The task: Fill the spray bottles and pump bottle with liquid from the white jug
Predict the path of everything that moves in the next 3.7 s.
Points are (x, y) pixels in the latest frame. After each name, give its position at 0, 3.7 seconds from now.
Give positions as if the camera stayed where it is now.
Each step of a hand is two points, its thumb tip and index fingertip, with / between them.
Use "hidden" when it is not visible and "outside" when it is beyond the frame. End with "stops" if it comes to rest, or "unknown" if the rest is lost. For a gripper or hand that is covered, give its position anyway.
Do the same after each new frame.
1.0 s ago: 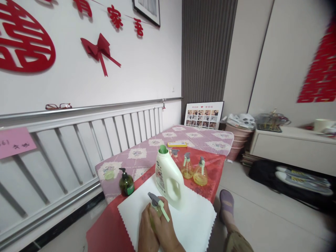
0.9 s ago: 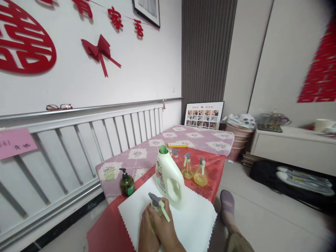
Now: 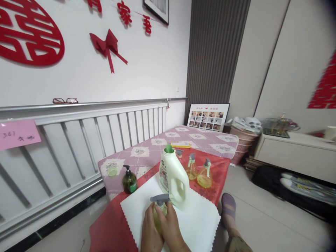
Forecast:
white detergent jug with green spout: (173, 176) (194, 188)
grey and green trigger spray head with tube: (160, 200) (125, 206)
left hand: (162, 217)/(153, 203) (162, 231)/(148, 207)
right hand: (158, 204)/(158, 201) (202, 187)/(200, 185)

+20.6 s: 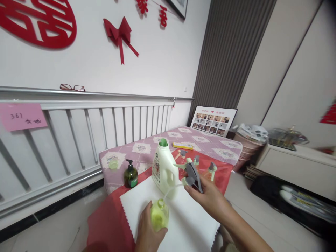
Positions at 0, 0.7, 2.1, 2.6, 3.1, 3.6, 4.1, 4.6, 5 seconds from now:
translucent yellow-green spray bottle body: (160, 215) (159, 217) (159, 220) (160, 222) (160, 227) (159, 234) (162, 237) (162, 233) (162, 233)
grey and green trigger spray head with tube: (192, 176) (165, 190) (166, 195) (166, 198) (161, 200) (160, 204) stops
left hand: (160, 229)/(150, 202) (160, 234)/(150, 205) (160, 237)/(152, 205) (161, 237)/(153, 205) unknown
right hand: (185, 184)/(183, 177) (164, 202)/(164, 199) (163, 207)/(163, 203) (163, 210)/(161, 204) (159, 209)/(160, 207) (160, 213)/(159, 208) (159, 215)/(157, 206) (161, 213)/(158, 202) (161, 213)/(159, 204)

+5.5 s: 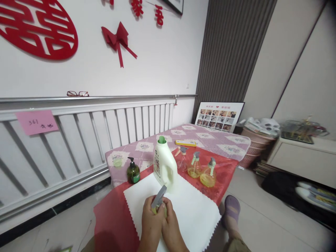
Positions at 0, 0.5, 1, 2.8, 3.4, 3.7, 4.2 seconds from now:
left hand: (162, 203)/(158, 196) (160, 205)/(158, 199) (160, 205)/(159, 199) (156, 207)/(155, 203) unknown

